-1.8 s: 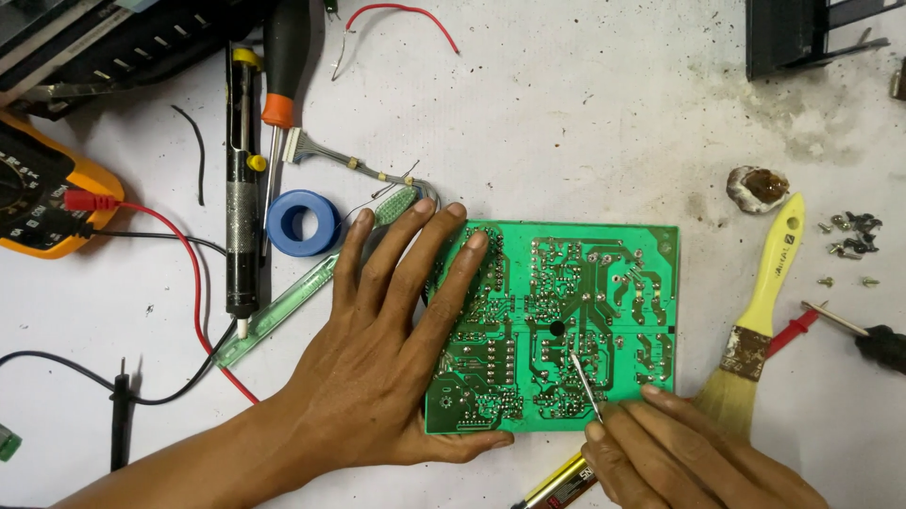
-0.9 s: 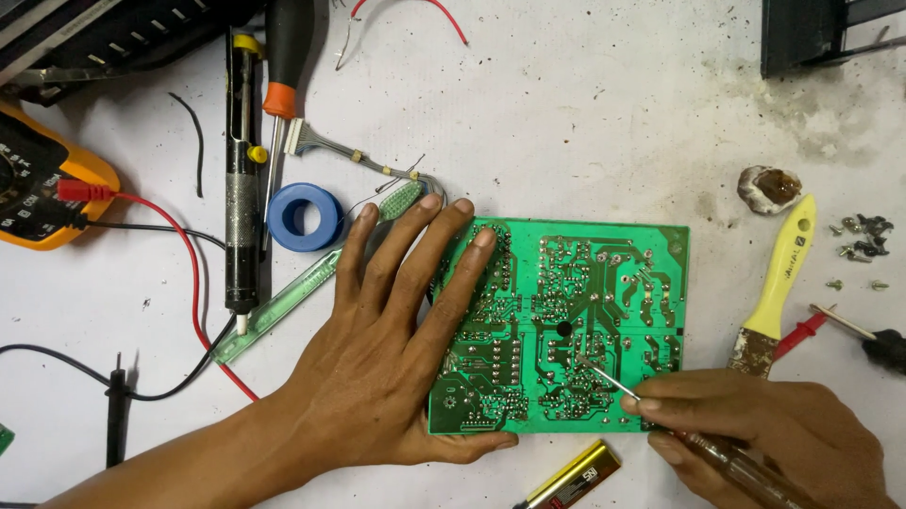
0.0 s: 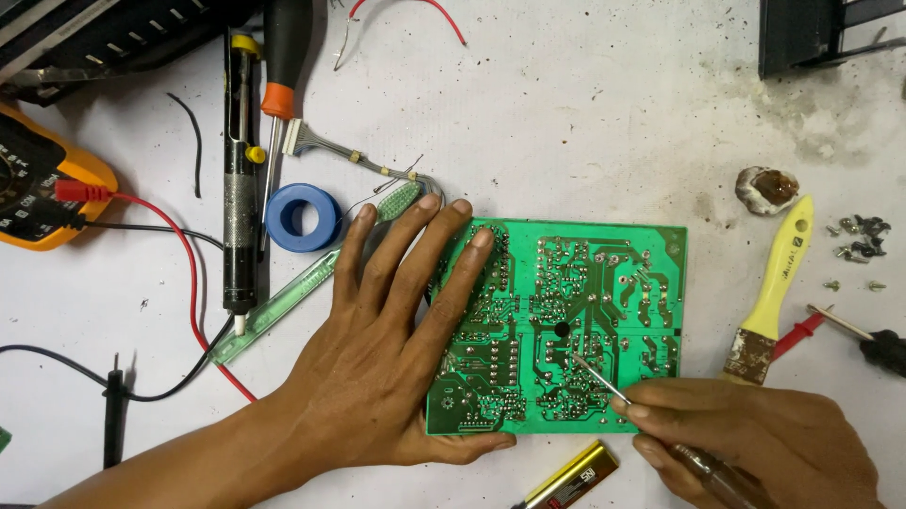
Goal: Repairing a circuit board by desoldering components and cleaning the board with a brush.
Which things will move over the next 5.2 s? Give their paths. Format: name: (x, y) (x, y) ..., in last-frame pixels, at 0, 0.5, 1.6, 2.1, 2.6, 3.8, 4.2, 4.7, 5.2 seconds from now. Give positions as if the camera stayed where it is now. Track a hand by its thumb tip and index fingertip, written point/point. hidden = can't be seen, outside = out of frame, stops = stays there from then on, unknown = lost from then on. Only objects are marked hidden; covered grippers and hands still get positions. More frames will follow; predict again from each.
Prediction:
green circuit board: (556, 327) (556, 327) (539, 345) stops
clear-handled screwdriver: (679, 451) (682, 454) (715, 394) (710, 395) (711, 397) (720, 383) (718, 387) (710, 381) (718, 380)
left hand: (520, 448)/(485, 241) (518, 449)/(486, 242) (475, 451)/(500, 255) (475, 452)/(499, 255) (476, 450)/(500, 254) stops
right hand: (632, 433)/(637, 405) (631, 432)/(638, 408) (679, 400)/(663, 390) (680, 399)/(658, 390) (679, 405)/(653, 393) (666, 392)/(675, 377) (672, 399)/(668, 384) (669, 396)/(664, 384) (662, 389)/(672, 376)

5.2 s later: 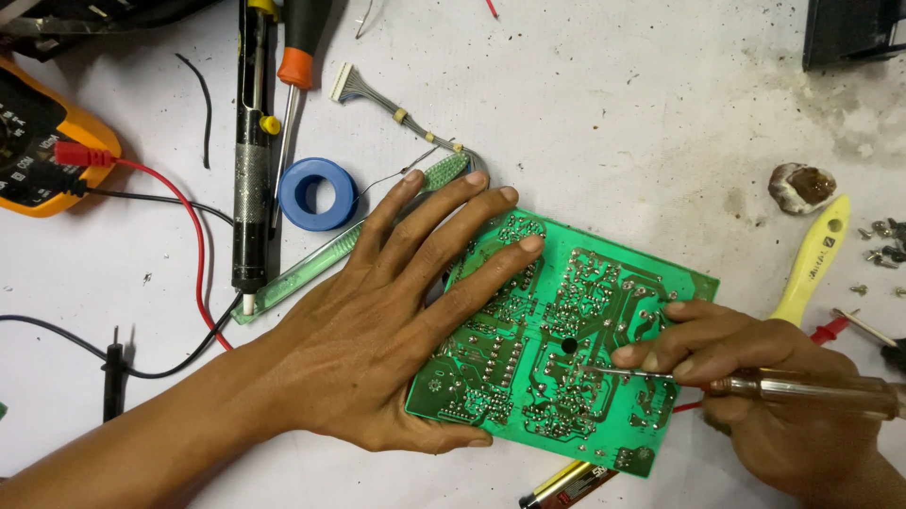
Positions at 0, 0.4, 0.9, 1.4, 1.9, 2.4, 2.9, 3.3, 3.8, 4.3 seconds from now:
clear-handled screwdriver: (739, 385) (736, 393) (745, 389) (742, 395) (742, 390) (737, 420) (730, 445) (735, 458) (721, 453) (732, 428)
yellow-handled paintbrush: (790, 311) (790, 311) (790, 311) (790, 311) (797, 313) (802, 316) (813, 320) (818, 320) (812, 317) (809, 319)
right hand: (678, 390)/(691, 379) (681, 395)/(682, 393) (698, 399)/(695, 380) (697, 402)/(690, 391) (698, 405)/(690, 380) (668, 412)/(655, 397) (667, 451)/(667, 406) (661, 450)/(654, 396) (661, 437)/(636, 377) (681, 416)/(652, 386)

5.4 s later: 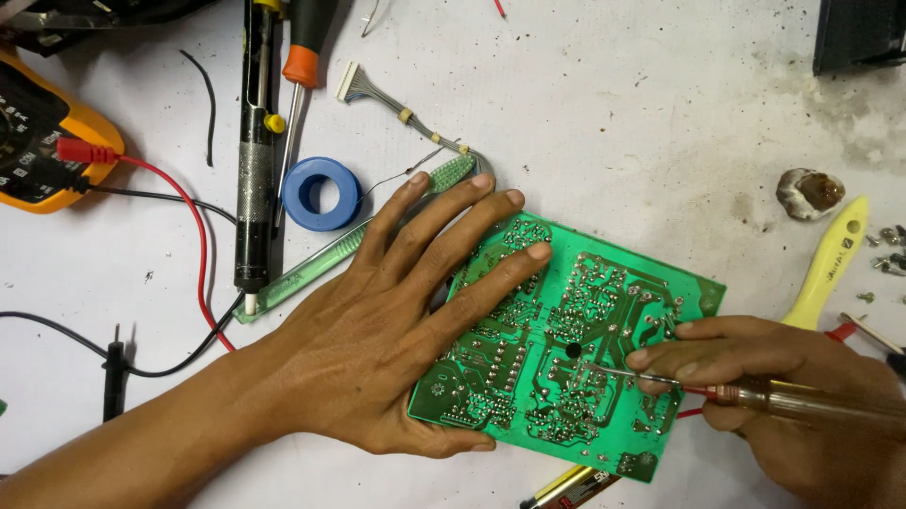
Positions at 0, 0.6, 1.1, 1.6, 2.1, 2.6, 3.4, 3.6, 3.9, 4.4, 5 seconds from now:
clear-handled screwdriver: (745, 396) (758, 375) (782, 358) (751, 364) (756, 369) (749, 369) (735, 369) (746, 365) (736, 367) (732, 416) (741, 400)
yellow-handled paintbrush: (804, 314) (812, 301) (824, 280) (809, 305) (809, 305) (809, 305) (809, 305) (809, 305) (809, 305) (819, 316) (822, 318)
right hand: (687, 390)/(689, 381) (730, 381)/(709, 358) (762, 354)/(737, 352) (718, 358)/(702, 353) (712, 365)/(695, 362) (709, 369)/(702, 361) (701, 376)/(685, 365) (715, 356)/(695, 359) (706, 360)/(692, 361) (668, 401)/(674, 392) (691, 397)/(686, 386)

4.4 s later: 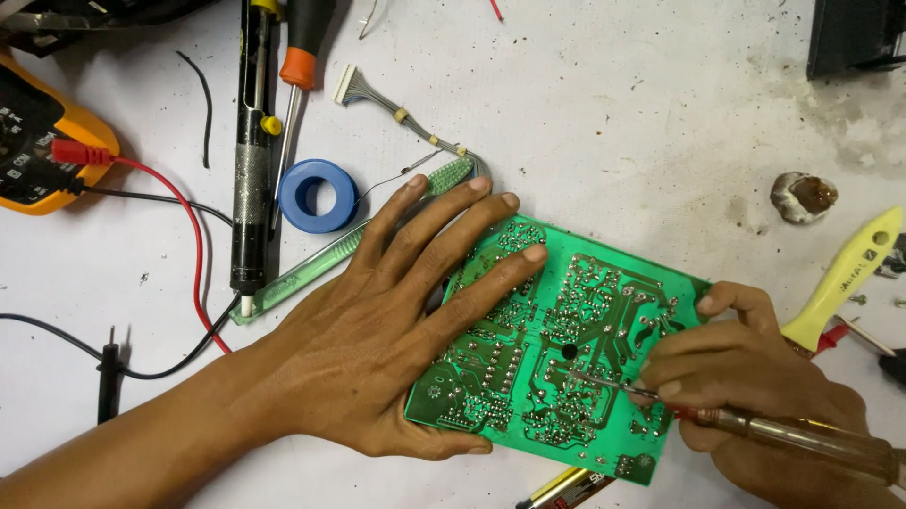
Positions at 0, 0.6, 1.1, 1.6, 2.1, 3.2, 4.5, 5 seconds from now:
green circuit board: (563, 346) (563, 347) (564, 346) (565, 347) (563, 346) (565, 347) (575, 332) (576, 333)
clear-handled screwdriver: (725, 418) (734, 403) (735, 409) (734, 401) (729, 399) (740, 393) (750, 460) (740, 459)
left hand: (495, 455)/(538, 256) (495, 457)/(536, 257) (497, 455)/(538, 258) (495, 456)/(537, 256) (497, 456)/(537, 256) (497, 458)/(537, 258) (538, 448)/(531, 254) (536, 447)/(531, 255)
right hand: (662, 404)/(667, 395) (685, 400)/(680, 389) (683, 404)/(678, 392) (696, 406)/(680, 391) (683, 401)/(672, 385) (700, 401)/(689, 379) (726, 452)/(701, 438) (710, 443)/(680, 425)

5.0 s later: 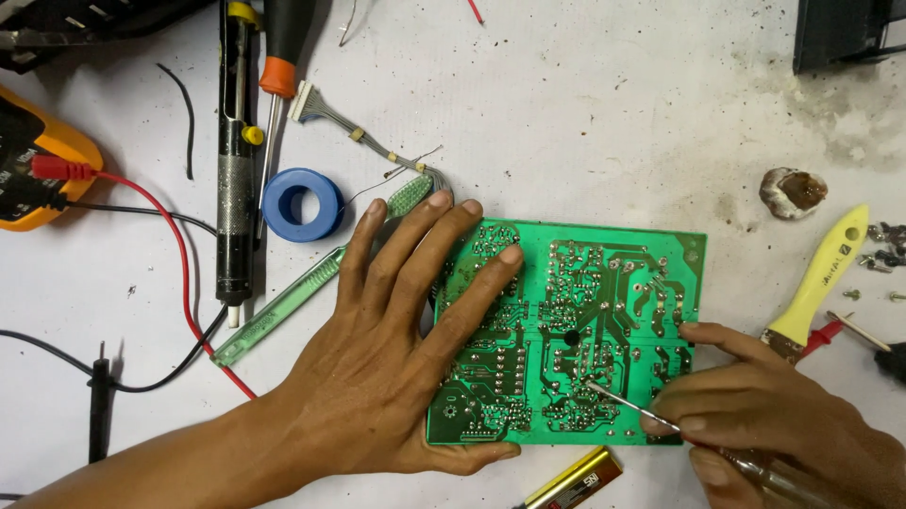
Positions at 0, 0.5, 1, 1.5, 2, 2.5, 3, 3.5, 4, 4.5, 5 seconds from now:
clear-handled screwdriver: (735, 457) (718, 465) (733, 448) (731, 447) (733, 442) (730, 444) (726, 444) (745, 431) (727, 438) (725, 433) (713, 451)
right hand: (705, 441)/(673, 423) (677, 436)/(676, 429) (691, 417)/(679, 421) (684, 421)/(677, 421) (694, 423)/(688, 417) (685, 429)/(666, 425) (675, 424)/(676, 420) (712, 419)/(700, 408) (685, 424)/(675, 416) (686, 426)/(681, 405) (663, 440)/(674, 382)

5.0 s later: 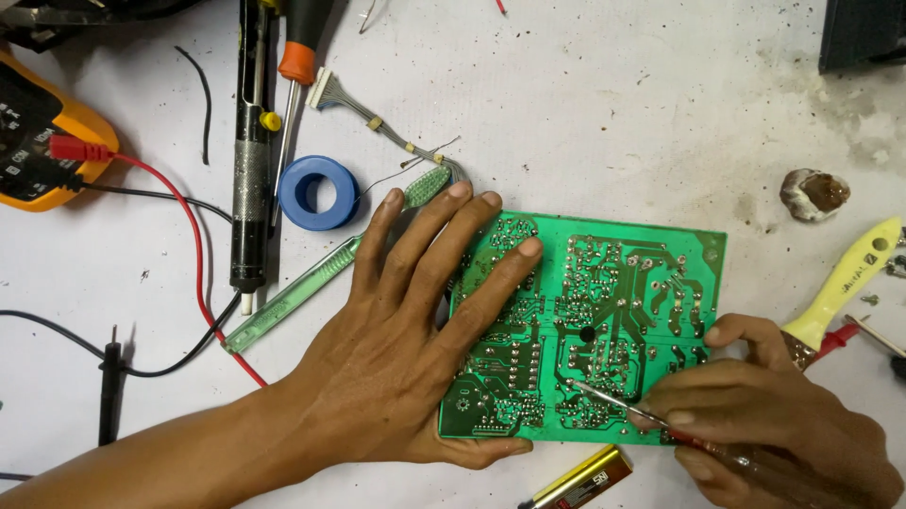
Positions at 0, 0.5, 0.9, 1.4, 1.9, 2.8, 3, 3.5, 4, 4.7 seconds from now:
right hand: (672, 441)/(684, 383) (679, 424)/(677, 411) (670, 426)/(667, 414) (677, 422)/(666, 417) (658, 434)/(664, 420) (674, 429)/(672, 440) (679, 430)/(684, 436) (677, 434)/(680, 435) (681, 442)/(679, 435) (664, 435)/(664, 433)

